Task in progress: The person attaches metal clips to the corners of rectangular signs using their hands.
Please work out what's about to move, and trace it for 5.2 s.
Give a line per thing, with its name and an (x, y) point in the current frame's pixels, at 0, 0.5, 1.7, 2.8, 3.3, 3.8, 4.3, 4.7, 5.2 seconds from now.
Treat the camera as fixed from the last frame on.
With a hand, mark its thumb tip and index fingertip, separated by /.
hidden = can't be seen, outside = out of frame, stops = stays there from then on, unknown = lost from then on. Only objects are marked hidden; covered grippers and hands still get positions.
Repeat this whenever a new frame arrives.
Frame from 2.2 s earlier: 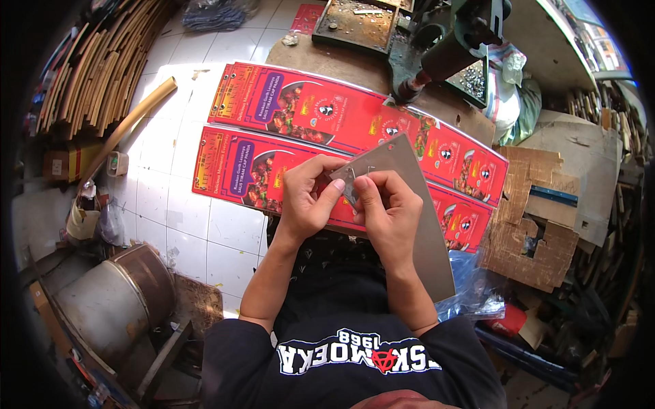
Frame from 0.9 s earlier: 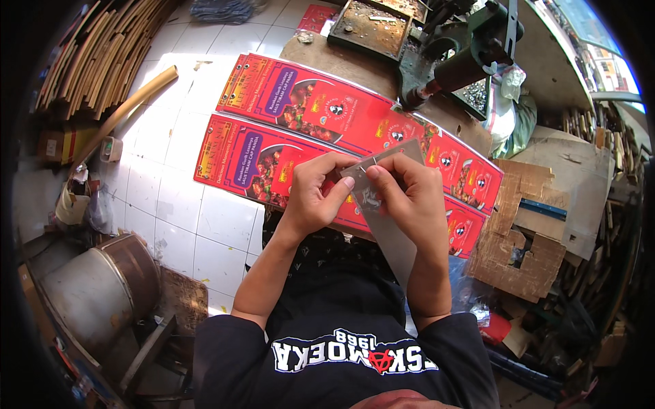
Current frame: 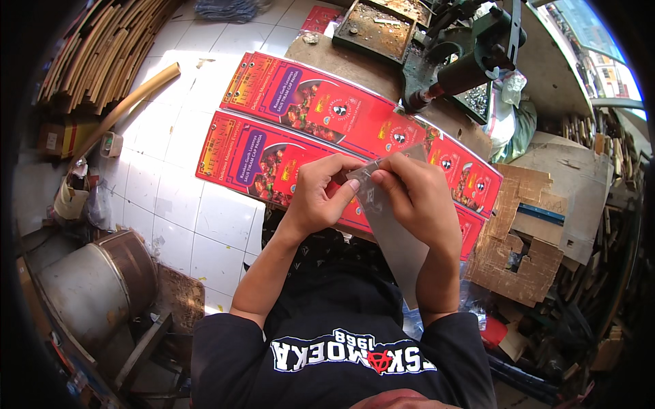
long red printed sign with grey back: (399, 235) (400, 238) (400, 238) (417, 237) (395, 314) (370, 297) (346, 284) (359, 280) (357, 281)
left hand: (354, 181)/(362, 168) (352, 182)/(360, 169) (355, 182)/(361, 167) (355, 187)/(353, 186) (348, 267)/(345, 268) (277, 226)/(287, 232) (256, 193)/(268, 164) (280, 190)/(297, 171) (278, 200)/(305, 179)
right hand: (378, 174)/(390, 177) (376, 170)/(391, 179) (376, 174)/(387, 178) (448, 188)/(436, 193) (390, 274)/(386, 281) (384, 274)/(377, 281) (364, 264)/(358, 273) (379, 266)/(376, 273) (386, 265)/(378, 271)

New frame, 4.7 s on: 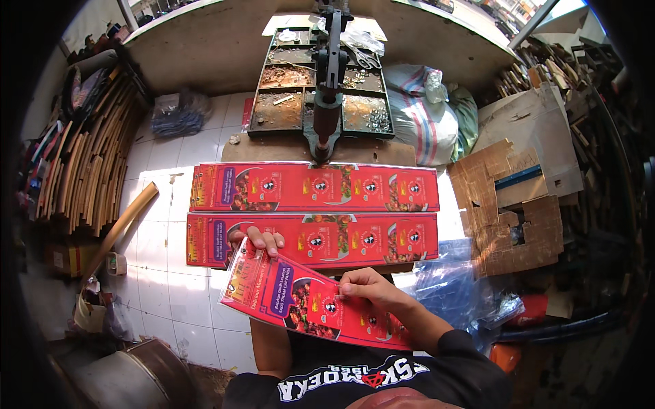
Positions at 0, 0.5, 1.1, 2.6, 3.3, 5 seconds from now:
long red printed sign with grey back: (322, 304) (322, 305) (335, 291) (326, 260) (334, 262) (348, 269)
small metal wire clip: hidden hidden hidden (305, 205) (308, 206) (307, 219)
left hand: (238, 253)/(239, 235) (238, 259)/(248, 239) (248, 231)/(266, 207) (295, 236)/(301, 206) (299, 239)/(301, 205) outside
right hand: (343, 290)/(346, 298) (349, 287)/(348, 296) (360, 277)/(359, 284) (307, 214)/(308, 207) (312, 209)/(313, 204) (319, 224)/(318, 221)

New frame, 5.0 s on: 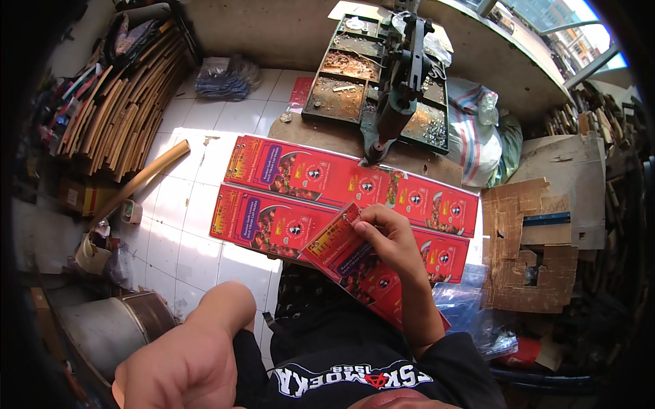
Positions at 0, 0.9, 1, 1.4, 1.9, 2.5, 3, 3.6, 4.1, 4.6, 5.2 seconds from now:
small metal wire clip: (351, 219) (365, 220) (363, 220) (386, 223) (371, 231) (367, 232) (364, 230) (360, 230) (361, 229) (361, 223) (360, 224)
left hand: outside (347, 230)/(356, 218) (345, 229)/(353, 215) (344, 225)/(354, 210) (347, 230)/(355, 207) (347, 231)/(356, 208) (343, 235)/(354, 210) (342, 235)/(353, 209) (343, 236)/(352, 210) (338, 240)/(349, 214) (337, 238)/(348, 215)
right hand: (362, 226)/(361, 223) (368, 227)/(369, 224) (367, 227)/(368, 223) (374, 231)/(377, 224) (364, 235)/(370, 231) (361, 238)/(367, 228) (360, 236)/(365, 230) (361, 240)/(365, 231) (361, 240)/(365, 230) (363, 236)/(366, 228) (360, 234)/(363, 228)

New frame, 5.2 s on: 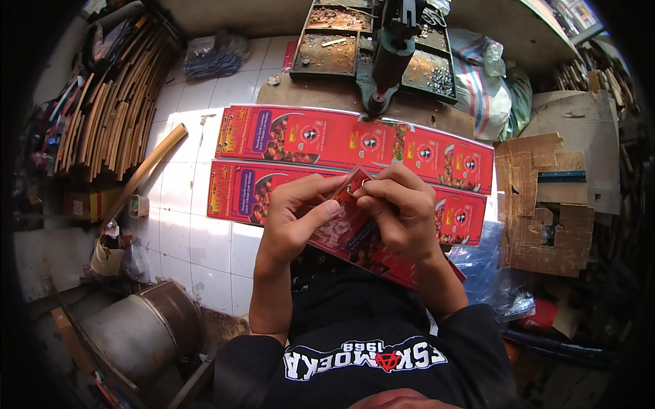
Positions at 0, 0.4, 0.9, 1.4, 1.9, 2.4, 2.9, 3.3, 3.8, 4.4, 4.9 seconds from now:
long red printed sign with grey back: (384, 251) (392, 249) (392, 244) (391, 244) (356, 277) (365, 266) (375, 214) (369, 151) (366, 143) stops
small metal wire clip: (359, 186) (355, 191) (376, 174) (389, 205) hidden hidden hidden hidden hidden hidden hidden
left hand: (335, 205)/(346, 177) (333, 206)/(343, 176) (332, 201)/(339, 174) (341, 194)/(345, 185) (249, 244)/(253, 241) (203, 244)/(207, 241) (207, 184)/(213, 172) (241, 135)/(220, 122) (261, 142)/(235, 120) (260, 142)/(226, 126) (251, 146)/(222, 137)
right hand: (361, 198)/(364, 190) (377, 196)/(374, 194) (379, 194)/(380, 185) (388, 228)/(384, 220) (474, 237)/(475, 231) (542, 241)/(535, 236) (535, 205)/(528, 202) (511, 160)/(504, 164) (496, 160)/(490, 162) (493, 160)/(488, 164) (496, 166)/(490, 170)

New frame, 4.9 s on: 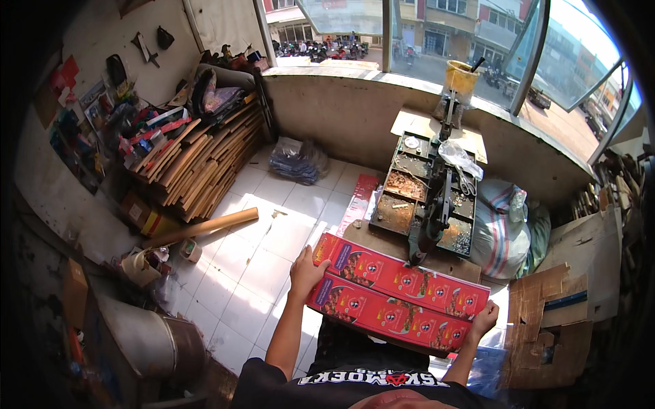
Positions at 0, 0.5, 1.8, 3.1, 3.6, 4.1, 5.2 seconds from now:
long red printed sign with grey back: (387, 315) (387, 315) (381, 317) (410, 304) (432, 292) (472, 309) (479, 347)
left hand: (328, 262)/(308, 247) (324, 262)/(310, 252) (287, 284)/(287, 282) (382, 279)/(384, 265) (385, 277)/(380, 257) (390, 338)/(393, 338) (414, 376)/(420, 374)
right hand: (492, 300)/(488, 303) (489, 303)/(486, 304) (484, 330)/(482, 334) (420, 296)/(420, 293) (440, 299)/(449, 296) (489, 300)/(493, 301) (500, 345)/(499, 346)

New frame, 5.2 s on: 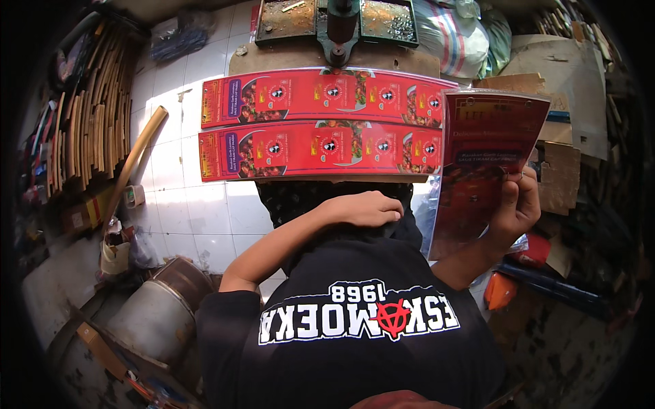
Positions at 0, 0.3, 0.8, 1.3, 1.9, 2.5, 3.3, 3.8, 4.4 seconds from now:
long red printed sign with grey back: (479, 182) (487, 172) (467, 157) (372, 152) (348, 169) (317, 167) stops
small metal wire clip: hidden hidden hidden hidden (391, 116) (323, 119) (320, 118) stops
left hand: (395, 219)/(401, 212) (396, 228)/(404, 212) (235, 226)/(230, 217) (297, 174)/(301, 127) (292, 155)/(301, 114) (279, 165)/(294, 112) stops
right hand: (509, 179)/(506, 178) (515, 174)/(513, 173) (495, 151)/(493, 153) (401, 133)/(402, 133) (375, 133)/(380, 120) (316, 133)/(326, 129) stops

